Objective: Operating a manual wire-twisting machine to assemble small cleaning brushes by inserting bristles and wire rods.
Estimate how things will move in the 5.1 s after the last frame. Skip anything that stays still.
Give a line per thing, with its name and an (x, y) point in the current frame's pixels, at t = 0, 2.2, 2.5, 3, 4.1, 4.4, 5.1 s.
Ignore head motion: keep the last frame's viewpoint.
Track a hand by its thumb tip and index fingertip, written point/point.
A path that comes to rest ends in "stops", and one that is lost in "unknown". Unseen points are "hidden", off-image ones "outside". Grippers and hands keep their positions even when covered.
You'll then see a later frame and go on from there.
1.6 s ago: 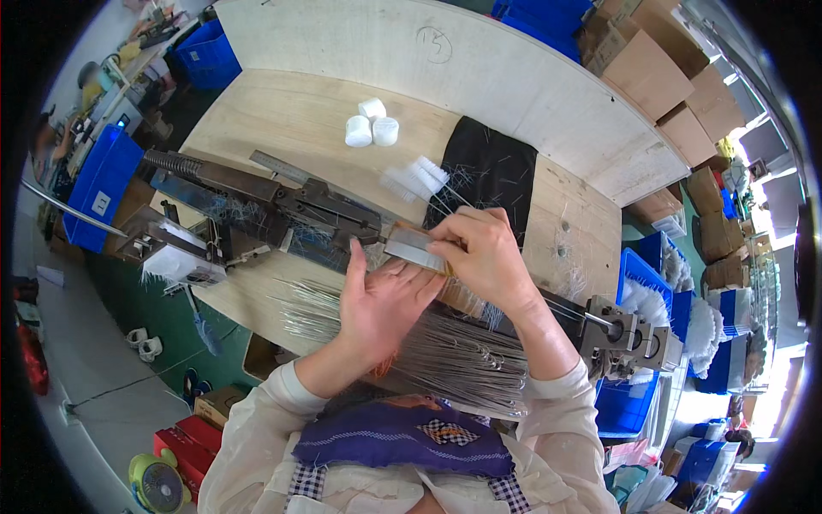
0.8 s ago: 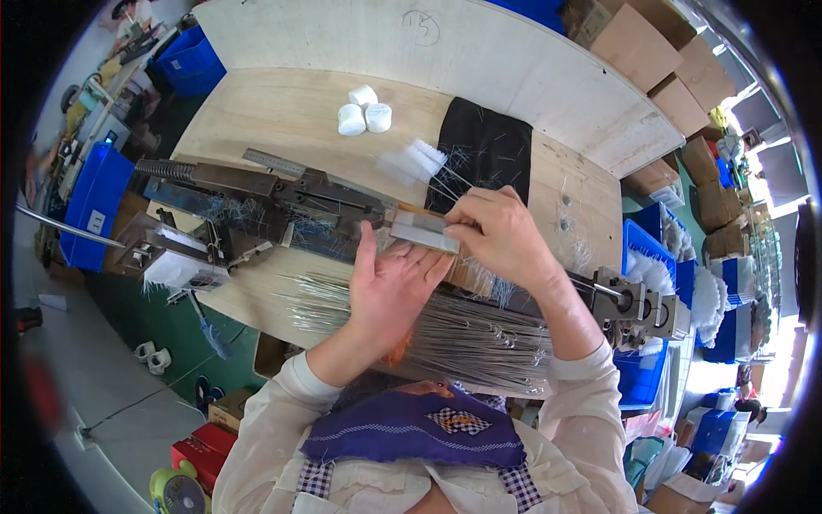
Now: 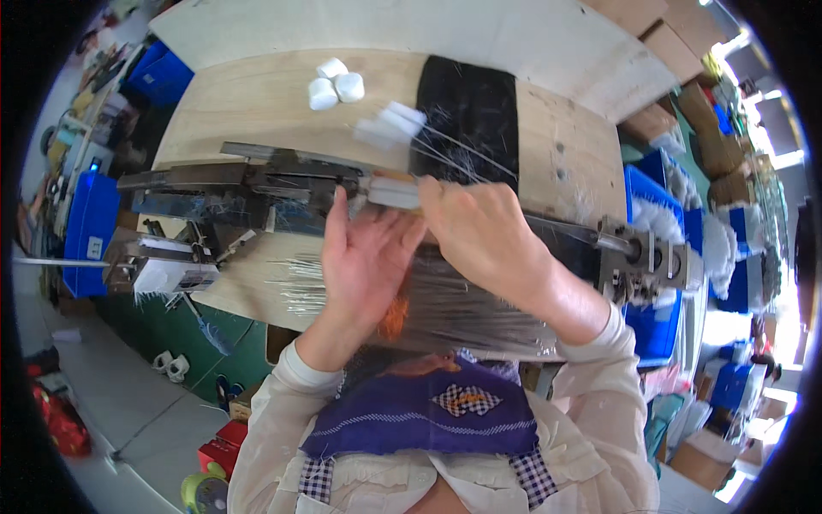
flat metal scraper plate: hidden (540, 246) (531, 269) (601, 206) (488, 199) (462, 199) (601, 202)
yellow bristle holder block: (396, 188) (455, 226) (455, 226) (455, 226) (447, 213) (445, 210) (568, 205)
silver clamp lever handle: hidden (345, 236) (254, 247) (255, 246) (342, 253) (354, 256) (354, 256)
wire-stem brush: (393, 191) (429, 202) (415, 220) (382, 155) stops
wire-stem brush: hidden (304, 208) (190, 206) (558, 264) (507, 214) (398, 197) (398, 197)
tuft of white bristles: hidden hidden hidden hidden hidden (228, 244) (521, 210)
left hand: (339, 190)/(397, 181) (326, 263)/(354, 288) (213, 282)/(222, 276) (519, 277)/(505, 280) (356, 268)/(357, 271) (227, 251)/(251, 253) (515, 224)/(517, 247)
right hand: (436, 214)/(436, 194) (554, 241)/(549, 228) (541, 260)/(540, 249) (589, 202)/(591, 193) (406, 222)/(398, 204) (461, 208)/(464, 195) (580, 190)/(580, 187)

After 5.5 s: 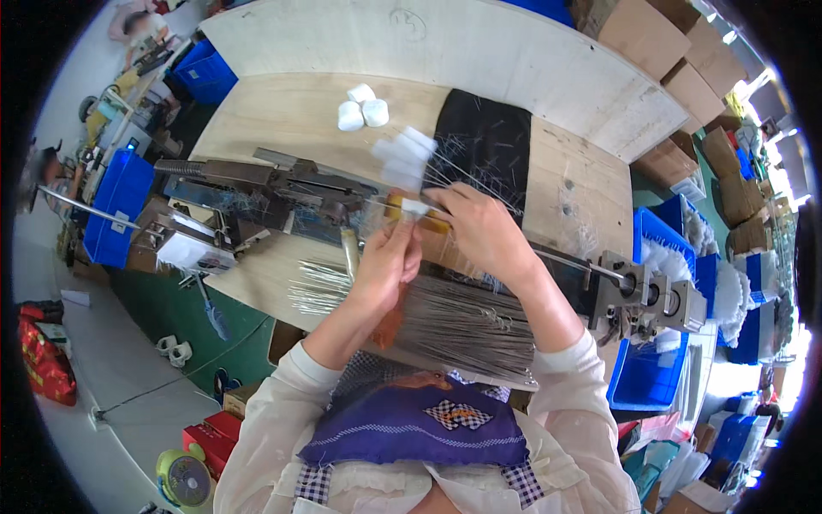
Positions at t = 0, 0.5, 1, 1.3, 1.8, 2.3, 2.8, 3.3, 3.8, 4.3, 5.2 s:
flat metal scraper plate: (429, 199) (484, 191) (403, 198) (412, 209) (431, 174) (449, 206) (486, 321) (703, 326) (611, 201) (640, 261) (535, 271)
yellow bristle holder block: (419, 215) (417, 214) (416, 220) (405, 213) (410, 208) (401, 218) (430, 248) stops
silver clamp lever handle: (351, 253) (351, 253) (351, 253) (351, 253) (351, 253) (351, 253) (351, 253) (351, 253) (351, 253) (351, 253) (347, 235)
blue-handled dispenser lever: (216, 321) (216, 321) (216, 321) (216, 321) (216, 321) (216, 321) (216, 321) (176, 327) (221, 314) stops
wire-stem brush: (392, 206) (392, 206) (392, 206) (392, 206) (392, 206) (403, 204) (427, 217) (427, 217) (427, 217) (427, 217) (433, 222)
wire-stem brush: hidden hidden hidden hidden hidden hidden hidden (572, 308) (488, 282) (519, 302) (303, 190)
left hand: (410, 217)/(419, 239) (375, 204)/(439, 206) (342, 208)/(417, 200) (342, 205)/(412, 204) (331, 203)/(405, 195) (362, 207)/(391, 204) (395, 317)/(427, 299) (186, 325)/(160, 319) (405, 347)/(412, 313) (432, 347)/(429, 336) (303, 245)/(315, 267)
right hand: (455, 212)/(438, 194) (481, 204)/(481, 189) (431, 204)/(427, 197) (443, 215)/(435, 207) (452, 196)/(443, 176) (450, 248)/(448, 219) (510, 326)/(501, 314) (688, 322)/(682, 312) (571, 221)/(571, 172) (597, 267)/(580, 279) (549, 272)/(547, 256)

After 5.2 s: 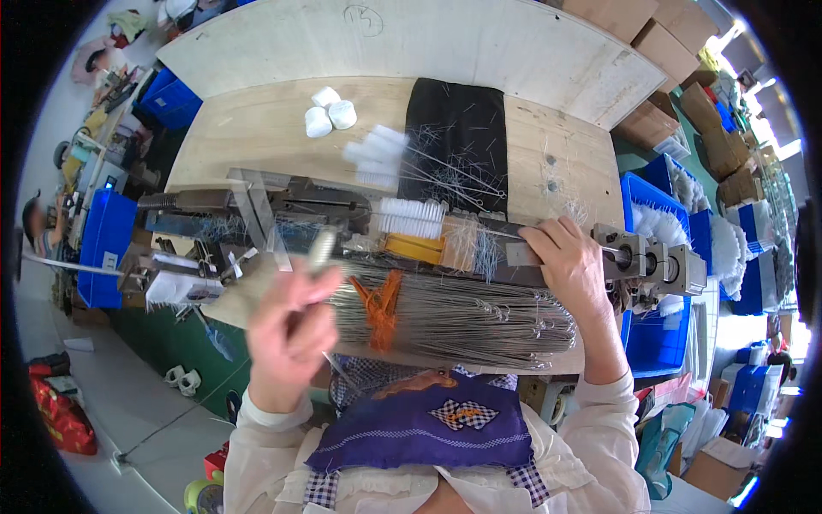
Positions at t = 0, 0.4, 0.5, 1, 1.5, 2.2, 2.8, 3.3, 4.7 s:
flat metal scraper plate: (523, 253) (501, 160) (561, 164) (409, 233) (351, 215) (421, 247) (541, 198) (431, 199) hidden
yellow bristle holder block: (415, 248) (415, 248) (415, 248) (415, 248) (415, 248) (413, 249) (528, 218) (416, 220) (373, 204)
silver clamp lever handle: (320, 251) (259, 259) (259, 259) (259, 259) (327, 265) (327, 272) stops
wire-stem brush: (411, 218) (365, 183) stops
wire-stem brush: (261, 218) (454, 311) (529, 285) (545, 236) (505, 230) (383, 213) stops
tuft of white bristles: hidden hidden hidden hidden hidden (228, 267) (459, 212) (392, 211) (369, 211)
left hand: (279, 269)/(294, 289) (424, 321)/(412, 324) (492, 293)/(470, 298) (352, 228)/(345, 221) (357, 266)/(356, 265) (231, 276)/(245, 283) (461, 228)/(467, 253) (382, 225)/(401, 249) (317, 216)/(387, 204)
right hand: (537, 252)/(533, 236) (512, 177)/(506, 162) (544, 163)/(544, 154) (426, 228)/(412, 209) (365, 217)/(361, 208) (449, 234)/(449, 227) (523, 200)/(525, 205) (436, 210)/(422, 195) (402, 219)/(390, 211)

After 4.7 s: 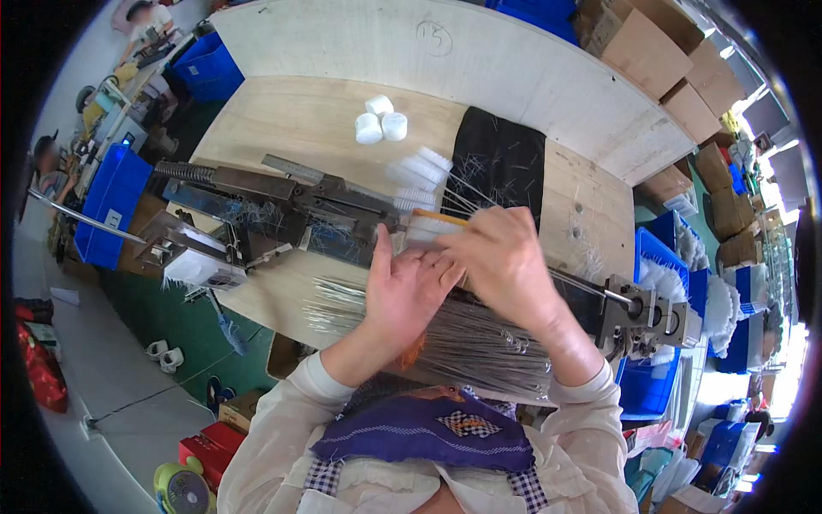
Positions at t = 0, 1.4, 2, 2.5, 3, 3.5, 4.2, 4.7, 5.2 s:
flat metal scraper plate: hidden (525, 327) (732, 373) (567, 280) (534, 318) (613, 267) (417, 230) (485, 240) (545, 251)
yellow bristle holder block: (437, 226) (467, 273) (467, 273) (467, 273) (467, 273) (467, 273) (467, 273) (467, 273) (528, 260)
silver clamp lever handle: (390, 286) (390, 286) (390, 286) (390, 286) (390, 286) (390, 286) (338, 259) (383, 288) (383, 288)
wire-stem brush: (430, 231) (430, 231) (430, 231) (446, 237) (432, 254) (417, 203) stops
wire-stem brush: hidden hidden (602, 350) (399, 242) (193, 231) (575, 304) (561, 280) (439, 235) (439, 235)
left hand: (378, 225)/(446, 228) (248, 325)/(215, 298) (321, 335)/(263, 287) (410, 320)/(414, 330) (251, 302)/(264, 334) (544, 309)/(529, 313) (325, 242)/(353, 259) (269, 269)/(295, 279) (258, 267)/(271, 270)
right hand: (463, 246)/(454, 237) (524, 337)/(528, 325) (717, 352)/(702, 354) (577, 285)/(580, 275) (550, 306)/(549, 289) (603, 268)/(605, 261) (426, 238)/(426, 226) (471, 285)/(466, 267) (549, 266)/(555, 258)

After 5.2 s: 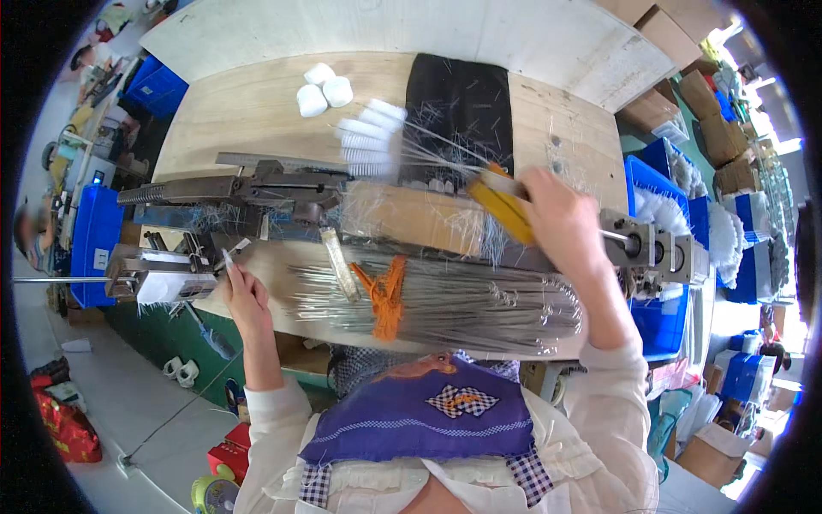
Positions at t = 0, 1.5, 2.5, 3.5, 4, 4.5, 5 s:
flat metal scraper plate: (519, 193) (483, 139) (392, 184) (453, 249) (476, 274) (512, 279) (717, 287)
yellow bristle holder block: (501, 206) (398, 195) (391, 193) (393, 190) (427, 228) stops
blue-handled dispenser lever: (218, 343) (218, 343) (218, 343) (218, 343) (218, 343) (216, 334) (215, 327)
wire-stem brush: (398, 194) (398, 194) (398, 194) (382, 194) (421, 199) stops
tuft of white bristles: (227, 258) (396, 201) (390, 200) (381, 194) hidden hidden hidden
left hand: (231, 265)/(244, 265) (337, 188)/(421, 184) (321, 195)/(398, 182) (320, 194)/(387, 184) (410, 235)/(416, 219) (238, 308)/(198, 295) (228, 325)/(188, 328)
right hand: (526, 209)/(531, 199) (489, 164)/(484, 138) (426, 183)/(418, 175) (436, 226)/(422, 188) (495, 282)/(501, 264) (513, 295)/(513, 279) (705, 278)/(690, 266)

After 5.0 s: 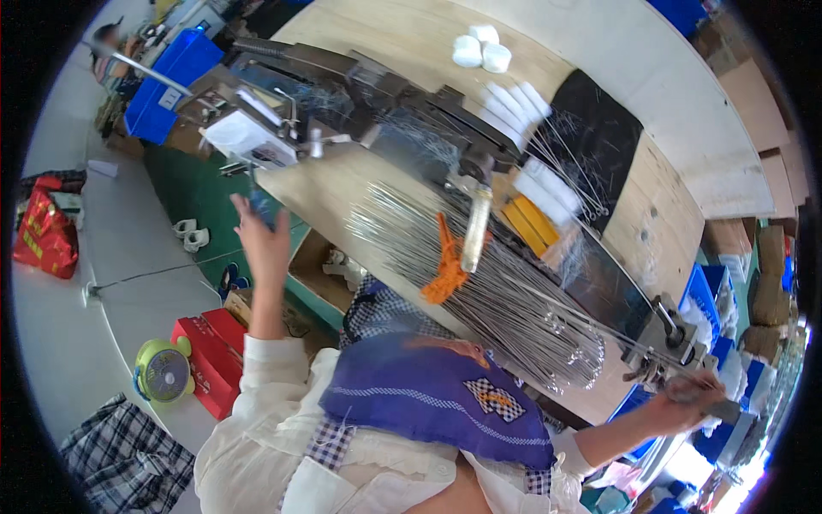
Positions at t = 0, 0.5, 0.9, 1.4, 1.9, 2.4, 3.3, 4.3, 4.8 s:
flat metal scraper plate: (719, 409) (670, 338) (605, 270) (588, 240) (682, 307) (506, 159) (544, 234) (555, 179) (611, 181)
yellow bristle holder block: (529, 224) (529, 224) (529, 224) (529, 224) (529, 224) (529, 224) (534, 243) (542, 189) (525, 176)
wire-stem brush: (548, 190) (548, 190) (547, 192) (523, 161) (506, 136) stops
U-shaped wire rod: (610, 334) (581, 207) (593, 162) (309, 162) (626, 287) (628, 269) (583, 226) (583, 226) hidden
tuft of white bristles: hidden hidden hidden hidden hidden hidden (321, 139) (529, 179) (522, 181)
left hand: (275, 211)/(232, 194) (446, 246)/(448, 258) (514, 264)/(508, 291) (313, 204)/(338, 210) (589, 274)/(568, 276) (415, 171)/(442, 202) (320, 146)/(330, 157) (521, 183)/(523, 209) (474, 136)/(544, 168)
right hand: (715, 395)/(708, 379) (660, 278)/(658, 265) (625, 280)/(624, 255) (598, 256)/(601, 236) (678, 298)/(680, 293) (514, 175)/(517, 165) (553, 251)/(564, 241) (571, 210)/(559, 179) (611, 198)/(620, 184)

